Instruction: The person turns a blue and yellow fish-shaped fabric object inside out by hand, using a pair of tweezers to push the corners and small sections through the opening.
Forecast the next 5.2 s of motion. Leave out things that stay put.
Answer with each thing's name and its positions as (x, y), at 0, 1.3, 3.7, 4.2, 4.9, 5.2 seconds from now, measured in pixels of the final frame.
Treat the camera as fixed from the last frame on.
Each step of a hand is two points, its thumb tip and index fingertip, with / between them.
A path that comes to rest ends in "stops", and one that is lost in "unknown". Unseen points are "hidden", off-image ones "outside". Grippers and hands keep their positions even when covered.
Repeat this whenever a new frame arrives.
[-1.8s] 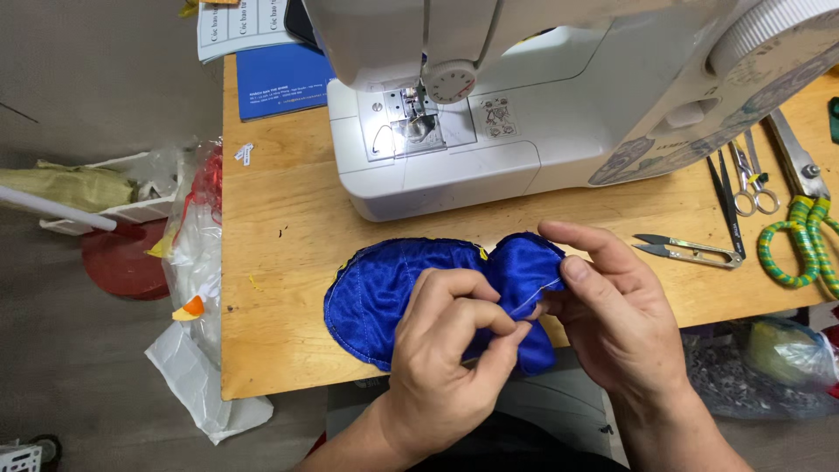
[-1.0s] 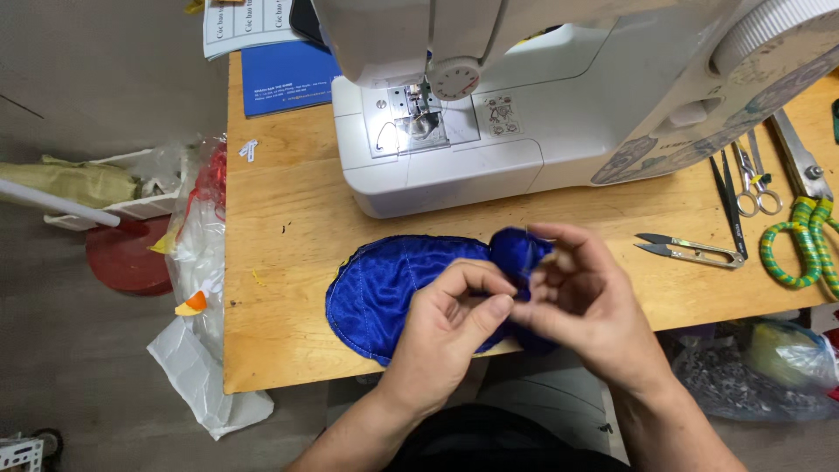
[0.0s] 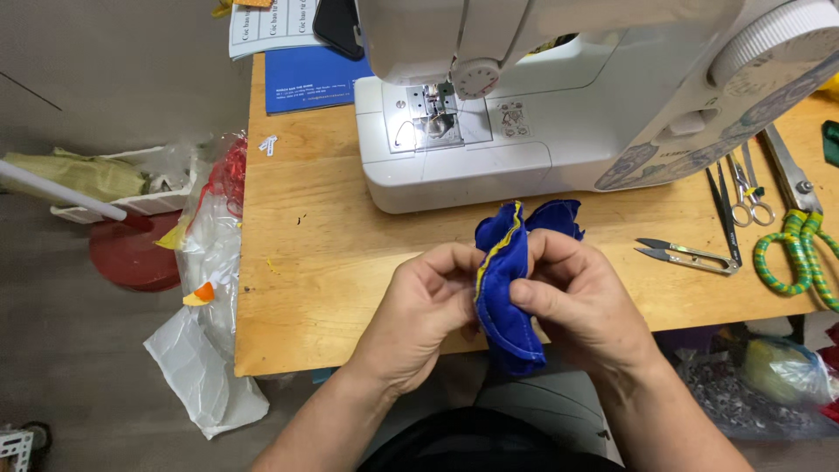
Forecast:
blue and yellow fabric fish: (509, 288) (539, 286) (534, 270) (546, 273) (563, 284) (577, 294)
left hand: (492, 290)/(488, 269) (509, 290)/(497, 265) (827, 267)/(790, 231) (553, 299)/(524, 302) (543, 294)/(531, 291) (583, 341)/(566, 335)
right hand: (513, 290)/(520, 280) (530, 286)/(570, 286) (527, 252)/(552, 260) (560, 259)/(577, 276) (549, 269)/(576, 275) (564, 265)/(572, 270)

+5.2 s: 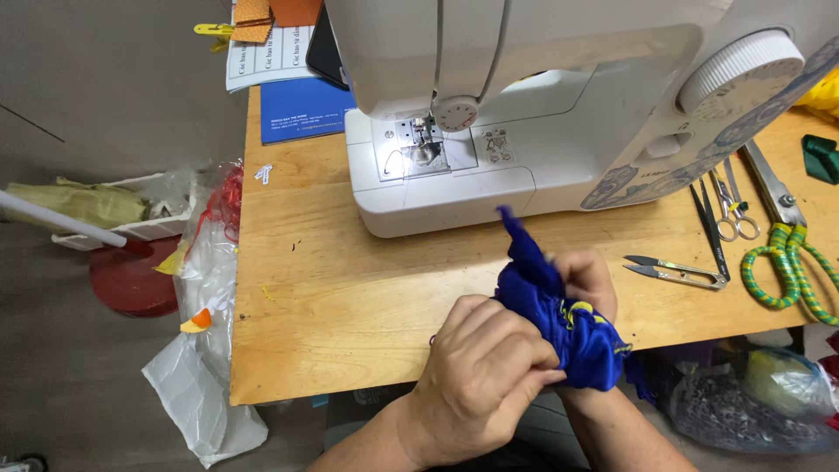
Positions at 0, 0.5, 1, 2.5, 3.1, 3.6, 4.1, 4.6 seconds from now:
blue and yellow fabric fish: (561, 317) (569, 311) (580, 314) (618, 352) (587, 360) (562, 334) (511, 332) (481, 324)
left hand: (565, 365)/(548, 359) (542, 315)/(533, 321) (561, 327)/(563, 317) (594, 375)/(577, 337) (541, 320)/(544, 289) (513, 311)/(518, 300) (461, 263)/(459, 271) (435, 257)/(438, 259)
right hand: (550, 287)/(558, 291) (586, 246)/(545, 246) (583, 284)/(575, 286) (607, 302)/(595, 288) (530, 319)/(570, 335) (496, 314)/(530, 298) (552, 314)/(519, 314) (466, 321)/(494, 303)

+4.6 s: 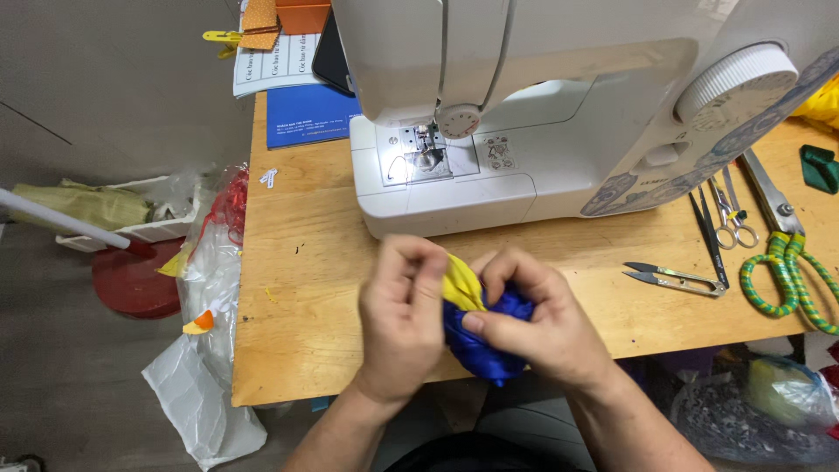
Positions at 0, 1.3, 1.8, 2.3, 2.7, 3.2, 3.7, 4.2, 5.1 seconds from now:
blue and yellow fabric fish: (482, 325) (260, 227) (422, 271) (463, 280) (454, 278) (480, 292) (422, 304) (418, 299) (440, 290)
left hand: (438, 259)/(440, 261) (263, 224)/(267, 204) (374, 263)/(394, 278) (491, 314)/(444, 326) (453, 290)/(453, 279) (452, 320)/(458, 307) (399, 266)/(404, 255) (390, 260)/(393, 249) (414, 284)/(429, 246)
right hand: (467, 323)/(495, 305) (503, 343)/(552, 347) (432, 315)/(457, 270) (480, 266)/(457, 268) (502, 273)/(514, 239) (519, 245)/(519, 262) (455, 354)/(454, 329) (455, 344)/(456, 343) (476, 286)/(493, 285)

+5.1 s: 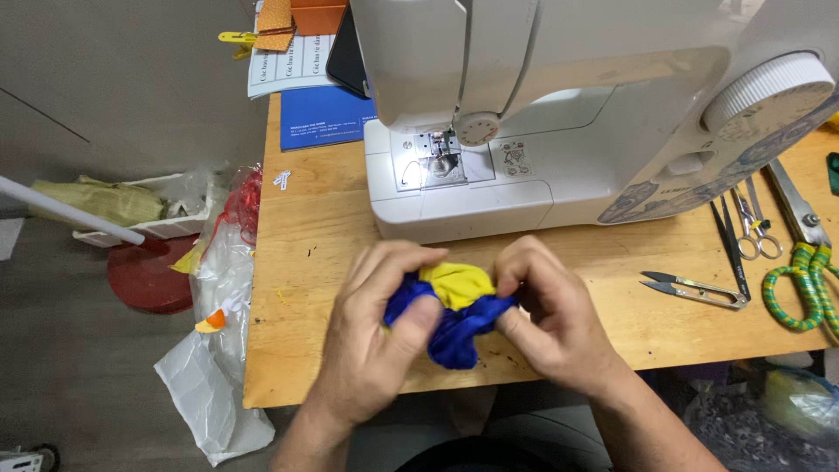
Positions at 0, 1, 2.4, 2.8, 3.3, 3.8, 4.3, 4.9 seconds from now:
blue and yellow fabric fish: (456, 304) (466, 297) (465, 290) (464, 287) (450, 303) (477, 303) (460, 315) (478, 353)
left hand: (431, 299)/(445, 259) (436, 312)/(446, 305) (464, 311)/(466, 327) (432, 310)/(440, 323) (452, 323)/(451, 334) (467, 333)/(464, 344) (458, 303)/(464, 287) (473, 301)/(473, 296)
right hand: (493, 300)/(509, 299) (483, 313)/(484, 285) (491, 282)/(487, 270) (528, 292)/(521, 290) (484, 311)/(471, 290) (516, 288)/(519, 274) (501, 312)/(478, 284) (496, 336)/(515, 334)

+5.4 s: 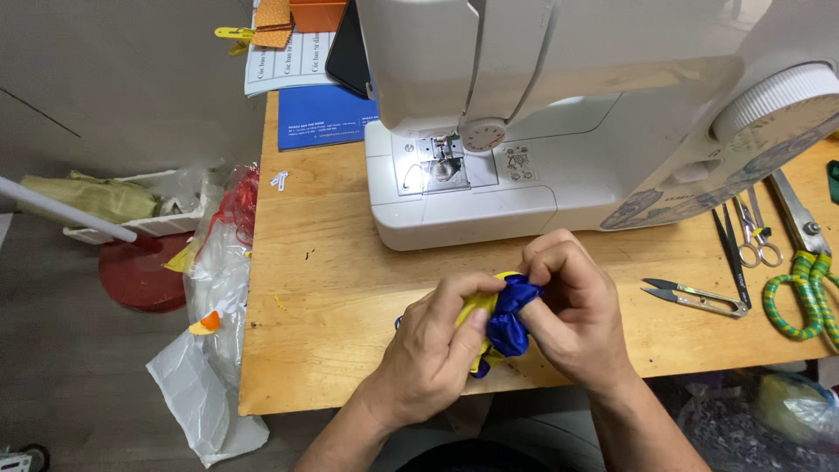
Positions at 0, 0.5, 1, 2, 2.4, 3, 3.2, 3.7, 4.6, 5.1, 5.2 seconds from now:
blue and yellow fabric fish: (498, 319) (480, 328) (463, 284) (462, 329) (462, 347) (466, 359) (455, 348) (454, 338) (457, 339) (481, 317) (481, 315)
left hand: (481, 314)/(496, 285) (496, 337)/(488, 328) (472, 312)/(467, 312) (471, 291)/(467, 257) (460, 272)/(451, 290) (486, 302)/(474, 313) (474, 298)/(465, 295) (484, 313)/(478, 305) (462, 273)/(461, 288) (515, 344)/(458, 276) (473, 326)/(466, 291)
right hand: (519, 289)/(541, 293) (507, 313)/(521, 312) (490, 321)/(510, 318) (523, 285)/(517, 269) (526, 282)/(528, 268) (514, 294)/(500, 285) (552, 289)/(542, 307) (542, 273)/(541, 285) (530, 312)/(505, 285) (566, 249)/(532, 243) (560, 251)/(535, 245)

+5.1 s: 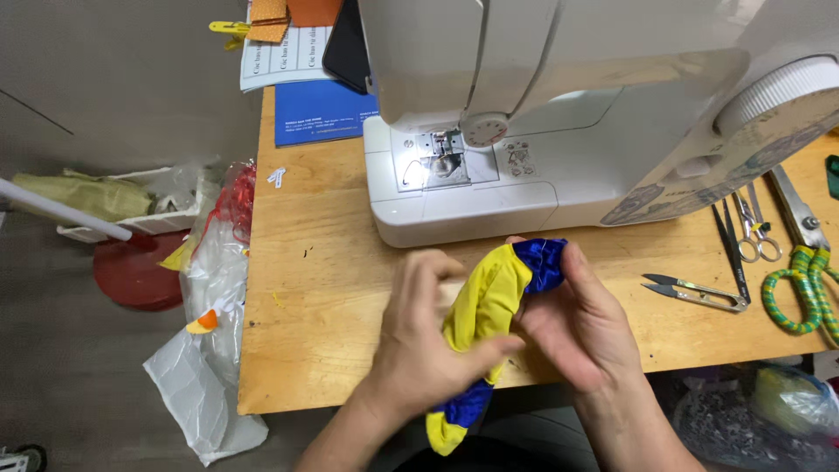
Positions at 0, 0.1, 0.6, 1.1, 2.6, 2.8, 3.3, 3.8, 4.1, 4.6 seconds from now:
blue and yellow fabric fish: (482, 315) (482, 313) (483, 310) (462, 307) (487, 333) (484, 337) (478, 310) (460, 302) (445, 318) (437, 316)
left hand: (517, 341)/(459, 274) (474, 323)/(467, 289) (459, 312)/(467, 273) (436, 292)/(444, 267) (450, 287)/(466, 287) (483, 301)/(477, 283) (475, 302)/(492, 305) (452, 295)/(460, 294) (479, 299)/(472, 299) (478, 308)/(459, 304)
right hand: (568, 245)/(533, 240) (562, 248)/(536, 241) (539, 284)/(553, 216) (535, 267)/(537, 257) (525, 315)/(549, 282) (515, 327)/(540, 290) (532, 331)/(534, 266) (552, 296)/(543, 314) (535, 301)/(518, 300) (539, 301)/(541, 303)

